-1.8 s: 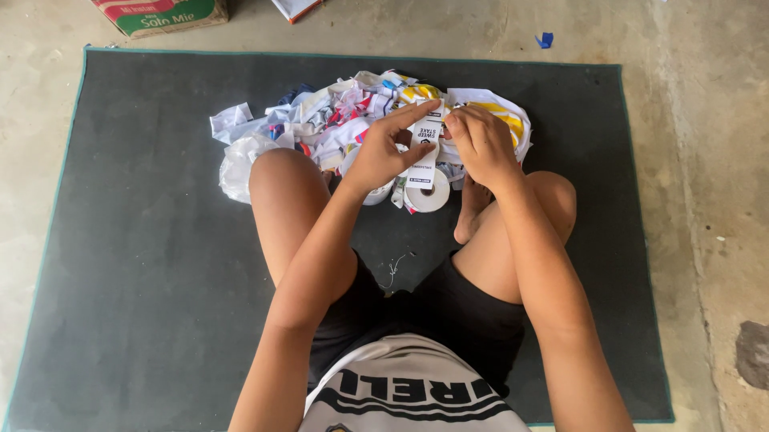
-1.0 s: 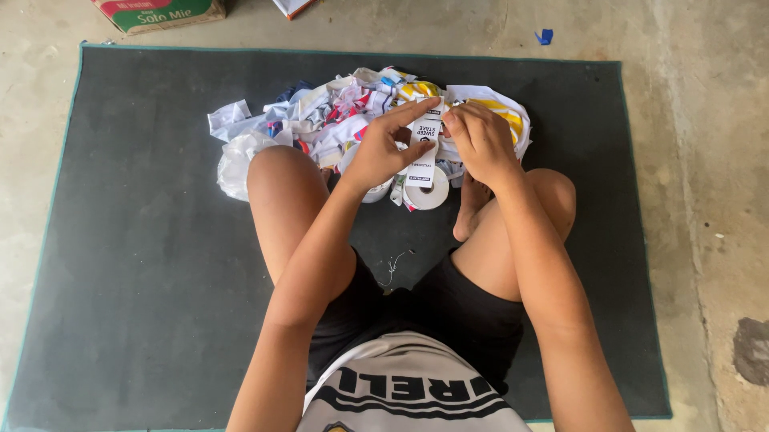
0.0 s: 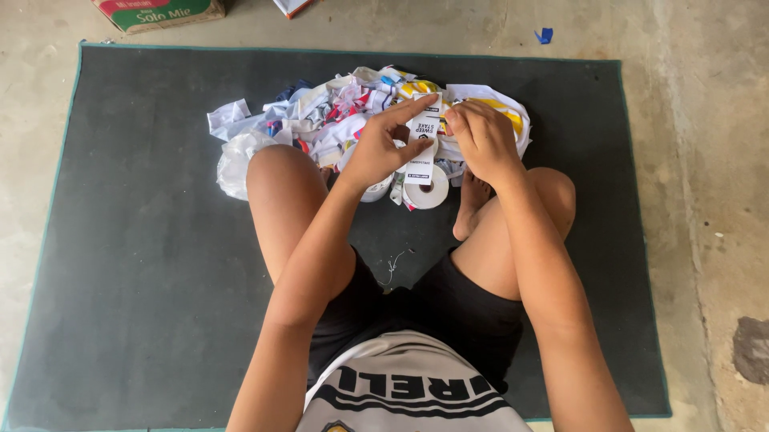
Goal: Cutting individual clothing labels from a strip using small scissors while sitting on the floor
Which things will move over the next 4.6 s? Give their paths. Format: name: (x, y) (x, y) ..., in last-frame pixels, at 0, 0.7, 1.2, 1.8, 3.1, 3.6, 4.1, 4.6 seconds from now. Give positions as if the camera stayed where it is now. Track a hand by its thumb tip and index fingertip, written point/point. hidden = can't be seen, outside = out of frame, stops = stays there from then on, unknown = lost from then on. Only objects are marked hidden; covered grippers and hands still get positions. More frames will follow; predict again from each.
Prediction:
small thread scissors with red and green handle: (448, 115) (447, 116) (447, 116) (445, 117) (443, 117) (442, 117) (442, 117) (474, 104)
white printed label strip: (424, 136) (423, 136) (424, 136) (425, 137) (426, 139) (427, 138) (427, 139) (426, 99)
right hand: (450, 108)/(454, 132) (448, 110)/(455, 131) (448, 112)/(454, 131) (448, 112)/(454, 129) (445, 114)/(453, 128) (443, 115)/(451, 129) (442, 116)/(452, 129) (483, 95)/(463, 110)

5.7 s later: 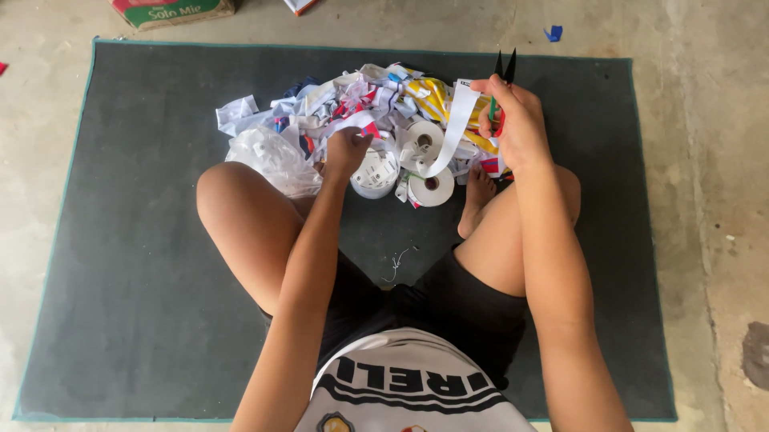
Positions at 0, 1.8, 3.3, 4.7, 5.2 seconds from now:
small thread scissors with red and green handle: (500, 96) (427, 168) (462, 109) (465, 107) (454, 113)
white printed label strip: (458, 122) hidden (421, 92) (428, 125) (418, 124)
right hand: (493, 77)/(473, 90) (427, 180)/(437, 183) (457, 106)/(441, 112) (465, 101)/(459, 122) (462, 110)/(450, 123)

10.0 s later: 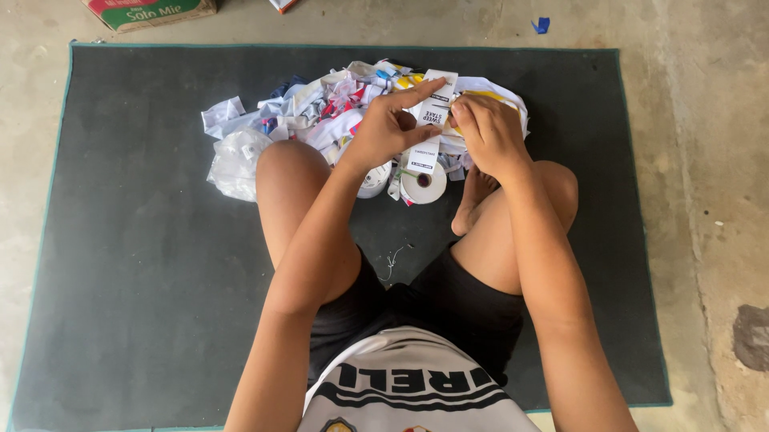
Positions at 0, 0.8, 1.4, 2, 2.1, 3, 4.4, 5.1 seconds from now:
small thread scissors with red and green handle: (452, 108) (450, 107) (451, 107) (450, 106) (450, 108) (448, 108) (451, 112) (486, 99)
white printed label strip: (431, 121) (432, 120) (432, 120) (433, 120) (432, 121) (434, 123) (430, 115) (449, 89)
left hand: (440, 132)/(445, 83) (440, 133)/(445, 83) (440, 132)/(445, 83) (440, 133)/(446, 83) (440, 134)/(446, 83) (442, 136)/(449, 87) (438, 132)/(442, 77) (418, 117)/(419, 67)
right hand: (461, 103)/(458, 124) (460, 103)/(460, 122) (458, 102)/(459, 119) (457, 103)/(461, 121) (457, 104)/(460, 121) (456, 105)/(462, 122) (461, 105)/(462, 123) (485, 86)/(463, 82)

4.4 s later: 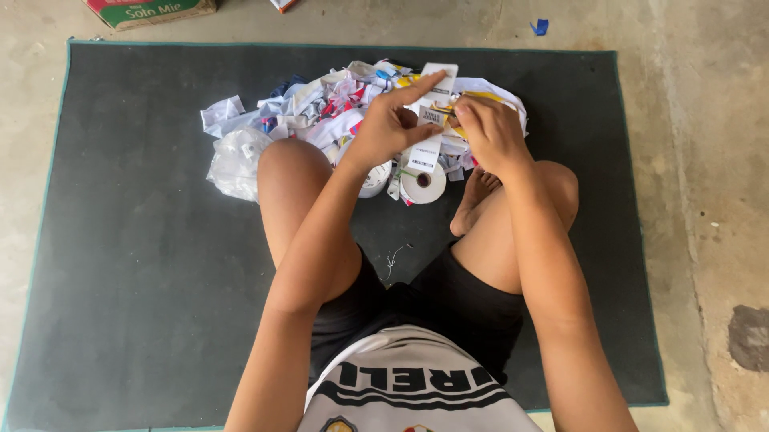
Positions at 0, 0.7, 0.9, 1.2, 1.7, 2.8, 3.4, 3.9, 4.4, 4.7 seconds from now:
small thread scissors with red and green handle: (452, 112) (487, 98) (496, 94) (493, 101) (491, 101) (436, 151) (428, 147) (441, 105) (490, 99) (486, 103)
white printed label strip: (431, 114) (451, 88) (460, 96) (459, 99) (460, 99) (406, 100) (398, 115) (402, 126) (421, 137) (417, 138)
left hand: (440, 131)/(444, 76) (419, 116)/(420, 67) (394, 110)/(396, 92) (361, 183)/(355, 177) (361, 170)/(343, 171) (389, 78)/(390, 38) (402, 116)/(396, 78) (406, 129)/(402, 84) (425, 137)/(432, 111) (419, 137)/(427, 109)
right hand: (463, 105)/(463, 123) (487, 86)/(464, 82) (503, 75)/(475, 78) (496, 82)/(475, 93) (492, 82)/(471, 85) (434, 160)/(423, 161) (422, 161)/(429, 159) (443, 113)/(438, 97) (489, 99)/(480, 95) (496, 89)/(471, 100)

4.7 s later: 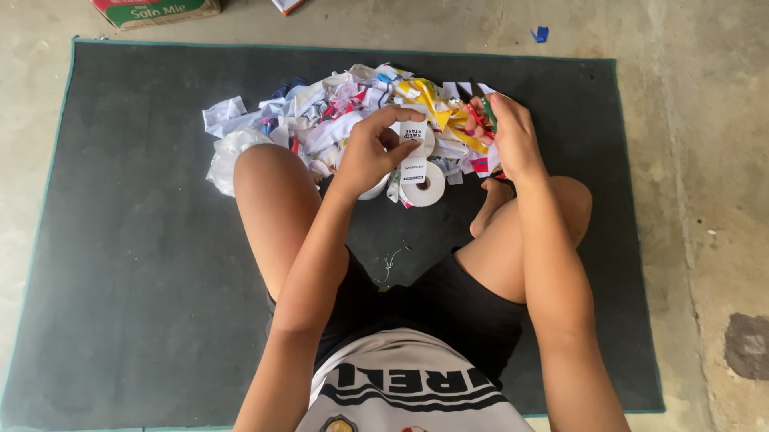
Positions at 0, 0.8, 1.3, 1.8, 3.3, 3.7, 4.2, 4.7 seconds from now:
small thread scissors with red and green handle: (483, 110) (446, 115) (443, 119) (443, 120) (440, 124) stops
left hand: (416, 144)/(424, 116) (418, 146)/(417, 99) stops
right hand: (492, 97)/(468, 107) (456, 110)/(451, 123) (450, 113)/(449, 128) (449, 114)/(449, 129) (446, 117)/(448, 132) stops

